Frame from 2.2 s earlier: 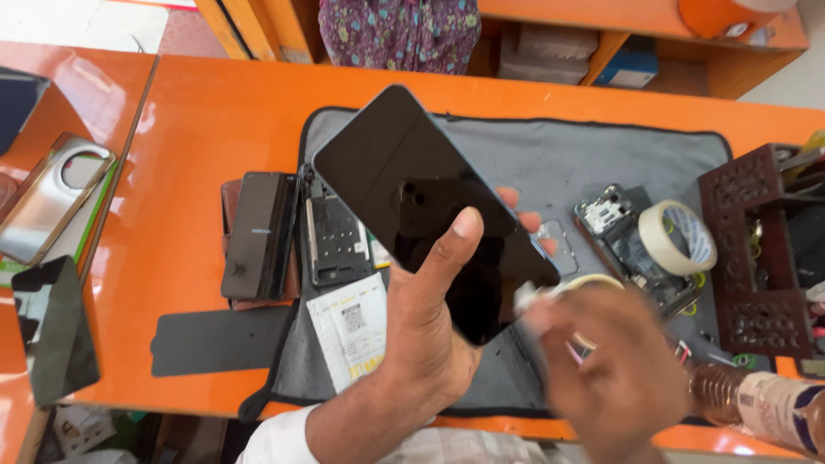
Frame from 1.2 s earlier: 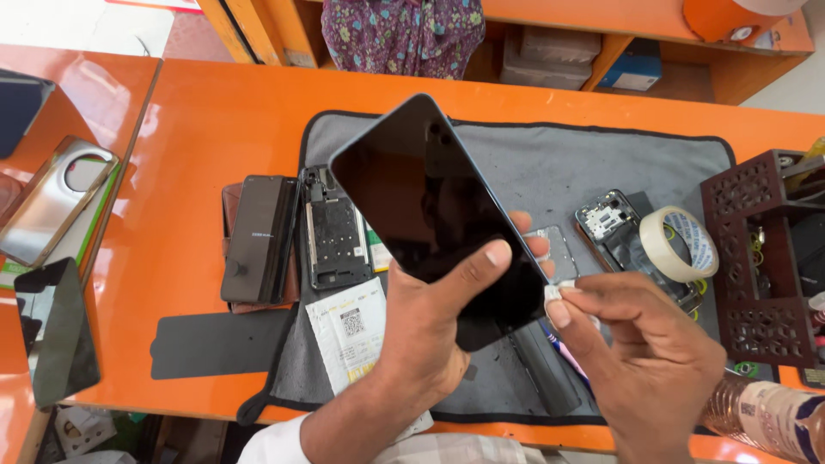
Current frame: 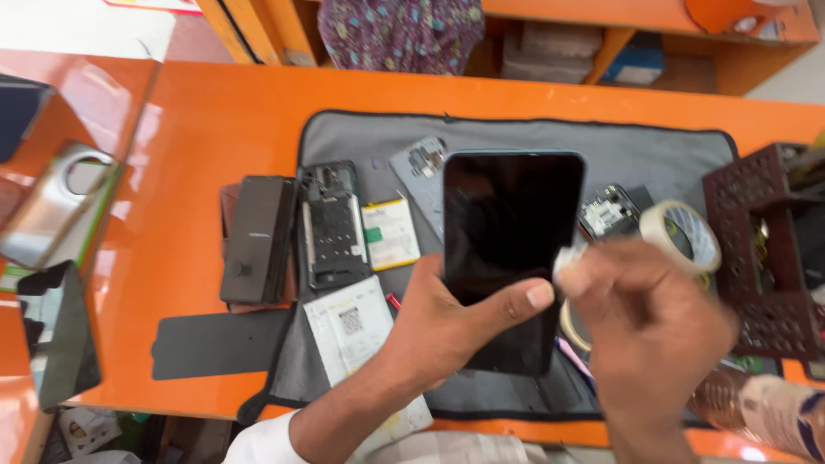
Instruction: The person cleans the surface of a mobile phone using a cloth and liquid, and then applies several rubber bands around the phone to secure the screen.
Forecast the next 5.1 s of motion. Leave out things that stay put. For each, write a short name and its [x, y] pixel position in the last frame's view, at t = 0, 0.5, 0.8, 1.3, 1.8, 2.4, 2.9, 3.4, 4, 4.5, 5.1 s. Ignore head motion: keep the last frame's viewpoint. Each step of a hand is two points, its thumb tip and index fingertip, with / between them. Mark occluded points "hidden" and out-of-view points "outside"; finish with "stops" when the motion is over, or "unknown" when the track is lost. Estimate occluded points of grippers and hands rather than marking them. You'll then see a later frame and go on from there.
blue smartphone: [508, 258] [461, 241] [478, 243] [523, 272] [470, 231] [548, 275] [476, 240] [530, 269] [522, 251] [505, 257] [551, 288]
small white cloth: [567, 262] [529, 318] [539, 295] [583, 249] [534, 269] [631, 175] [532, 336] [605, 166] [572, 280] [563, 232] [612, 182]
left hand: [529, 279]/[519, 263] [524, 285]/[516, 272] [526, 274]/[518, 268] [540, 286]/[527, 283] [521, 266]/[517, 263] [569, 287]/[555, 284] [520, 255]/[511, 256] [542, 272]/[531, 265] [540, 260]/[528, 256] [543, 280]/[531, 277] [557, 280]/[545, 268]
right hand: [554, 288]/[565, 284] [556, 308]/[562, 309] [566, 291]/[571, 296] [578, 272]/[580, 280] [558, 268]/[561, 279] [611, 245]/[614, 252] [551, 300]/[566, 305] [597, 233]/[599, 252] [585, 286]/[575, 292] [581, 257]/[599, 273] [601, 238]/[615, 259]

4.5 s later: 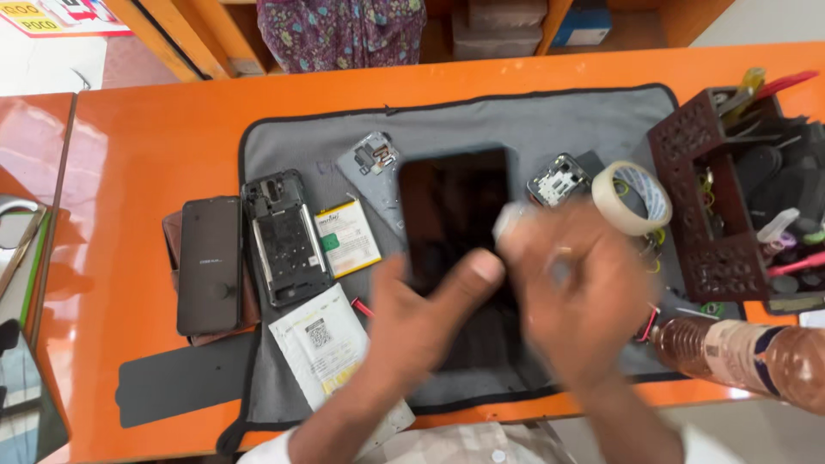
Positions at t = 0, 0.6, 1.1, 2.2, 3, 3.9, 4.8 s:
blue smartphone: [462, 251] [511, 276] [423, 237] [485, 289] [420, 421] [430, 430] [429, 425]
small white cloth: [512, 220] [557, 164] [583, 332] [572, 204] [522, 377] [520, 393] [519, 403]
left hand: [498, 271]/[492, 268] [513, 268]/[507, 257] [427, 233]/[444, 215] [514, 315]/[506, 309] [460, 397]/[463, 391] [473, 422]/[467, 411] [476, 417]/[466, 409]
right hand: [531, 243]/[551, 257] [554, 221]/[569, 240] [605, 324]/[596, 325] [571, 216]/[590, 206] [524, 382]/[523, 367] [517, 402]/[525, 395] [530, 399]/[539, 396]

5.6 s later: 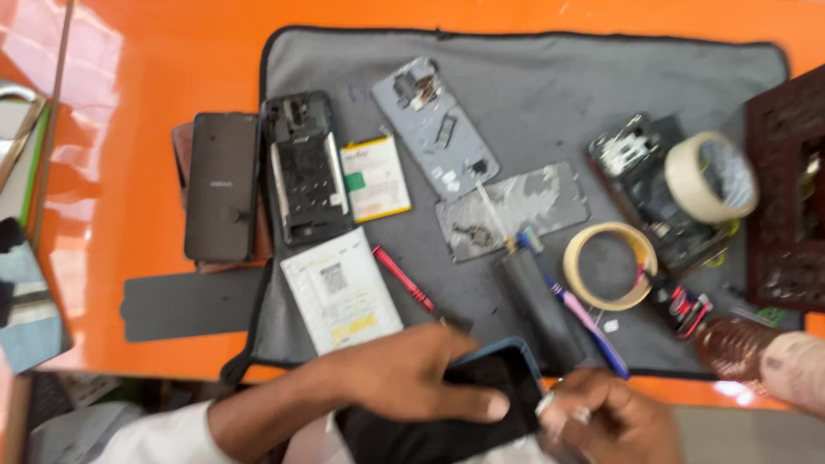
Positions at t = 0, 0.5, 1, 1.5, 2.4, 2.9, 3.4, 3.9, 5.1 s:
blue smartphone: [441, 412] [448, 381] [443, 365] [442, 395] [455, 424] [553, 318] [529, 273] [479, 237] [500, 222]
small white cloth: [549, 406] [540, 336] [569, 365] [539, 355] [537, 360] [628, 324] [609, 333] [644, 303] [577, 347]
left hand: [499, 410]/[489, 394] [499, 377]/[485, 373] [485, 351]/[472, 354] [494, 385]/[486, 373] [512, 435]/[473, 402] [525, 372]/[575, 345] [527, 336]/[565, 317] [545, 281]/[530, 249] [561, 264]/[543, 225]
right hand: [541, 400]/[557, 403] [550, 362]/[562, 360] [578, 367]/[579, 361] [548, 362]/[552, 347] [542, 383]/[538, 369] [655, 326]/[640, 307] [587, 343]/[555, 310] [620, 313]/[600, 279] [578, 344]/[599, 337]

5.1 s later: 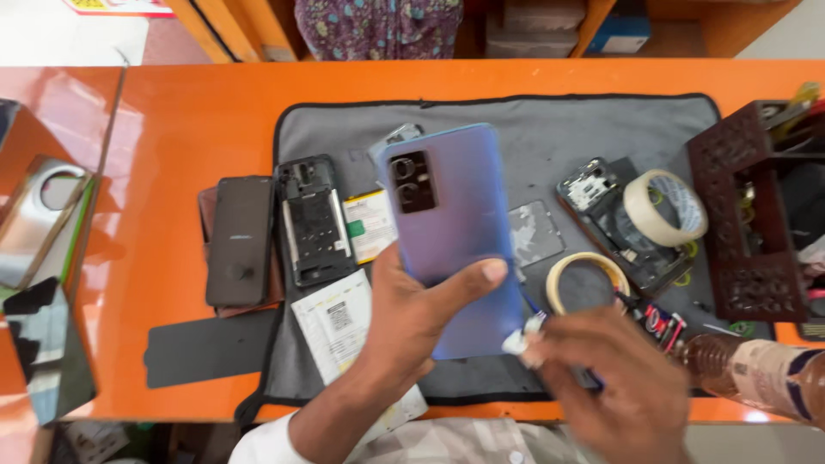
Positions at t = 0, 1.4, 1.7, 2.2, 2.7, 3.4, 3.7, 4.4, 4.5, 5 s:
blue smartphone: [454, 242] [475, 246] [470, 240] [429, 224] [425, 187] [394, 183] [429, 187] [436, 213] [452, 220] [481, 228]
small white cloth: [522, 338] [528, 232] [521, 247] [495, 304] [551, 284] [473, 292] [455, 251] [465, 279] [479, 291] [471, 269]
left hand: [498, 269]/[487, 244] [478, 249]/[483, 241] [475, 245]/[478, 234] [459, 219]/[464, 214] [431, 190]/[464, 160] [402, 197]/[451, 166] [339, 196]/[478, 182] [353, 200]/[489, 192] [368, 196]/[496, 193] [407, 203]/[532, 228]
right hand: [525, 337]/[536, 326] [542, 288]/[542, 281] [528, 305]/[522, 289] [508, 303]/[518, 295] [560, 310]/[575, 297] [458, 315]/[461, 306] [452, 291]/[448, 285] [477, 281]/[473, 270] [469, 308]/[460, 302] [479, 297]/[476, 292]

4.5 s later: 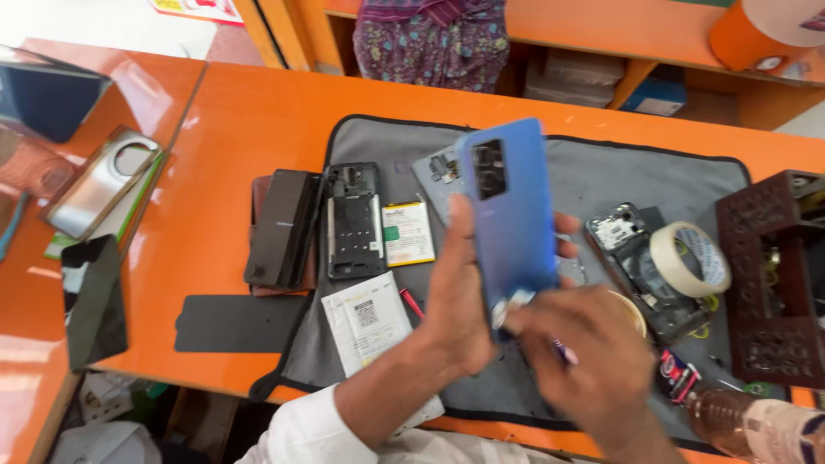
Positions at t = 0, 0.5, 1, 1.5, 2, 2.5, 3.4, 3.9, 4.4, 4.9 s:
blue smartphone: [512, 226] [539, 236] [559, 279] [562, 304] [504, 260] [500, 276] [390, 311] [404, 321] [426, 331] [434, 342]
small white cloth: [511, 307] [506, 285] [523, 246] [622, 204] [588, 234] stops
yellow-green rubber band: hidden hidden hidden hidden hidden hidden [701, 275] [481, 293] [491, 305] [535, 304]
yellow-green rubber band: hidden hidden hidden hidden hidden hidden [697, 273] [401, 255] [397, 213] [397, 213]
yellow-green rubber band: hidden hidden hidden hidden hidden hidden [698, 274] [484, 295] [493, 307] hidden
left hand: [441, 194]/[554, 208] [475, 204]/[584, 243] [540, 306]/[573, 288] [554, 292]/[599, 306] [486, 233]/[547, 243] [497, 261]/[500, 254] [391, 287]/[416, 275] [419, 296]/[441, 301] [428, 311]/[463, 302] [463, 303]/[449, 313]
right hand: [516, 309]/[512, 300] [528, 300]/[530, 292] [551, 240]/[563, 230] [643, 213]/[660, 211] [665, 263]/[692, 221] [682, 336]/[714, 311] [723, 277]/[744, 279] [485, 296]/[487, 274] [499, 307]/[503, 283] [525, 316]/[531, 311]

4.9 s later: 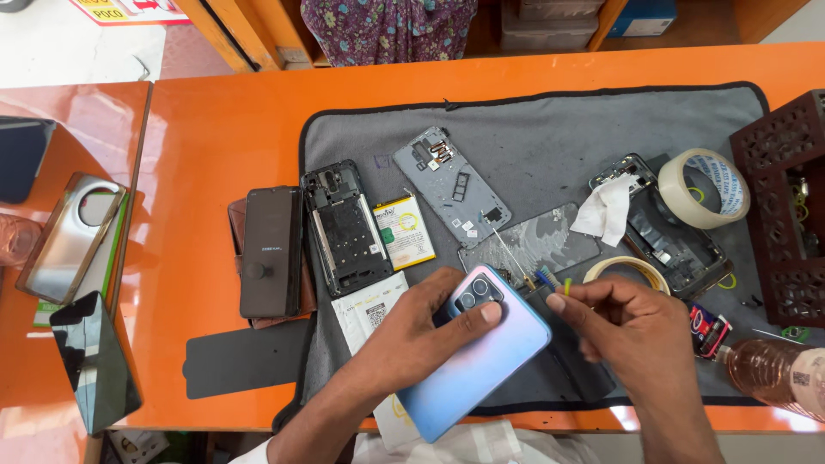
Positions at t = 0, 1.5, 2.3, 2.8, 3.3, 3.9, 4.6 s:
blue smartphone: [469, 352] [489, 404] [485, 406] [457, 361] [538, 285] [450, 301] [490, 316]
yellow-green rubber band: [566, 287] [537, 311] [538, 353] [510, 341] [621, 279] [594, 299] [540, 255]
left hand: [495, 309]/[479, 316] [532, 375]/[521, 356] [528, 377]/[538, 344] [465, 315]/[476, 297] [488, 256]/[490, 210] [514, 321]/[585, 281] [497, 259]/[503, 213]
right hand: [558, 301]/[562, 295] [548, 324]/[549, 318] [558, 365]/[547, 349] [575, 419]/[575, 401] outside [565, 324]/[578, 263] [633, 310]/[626, 279]

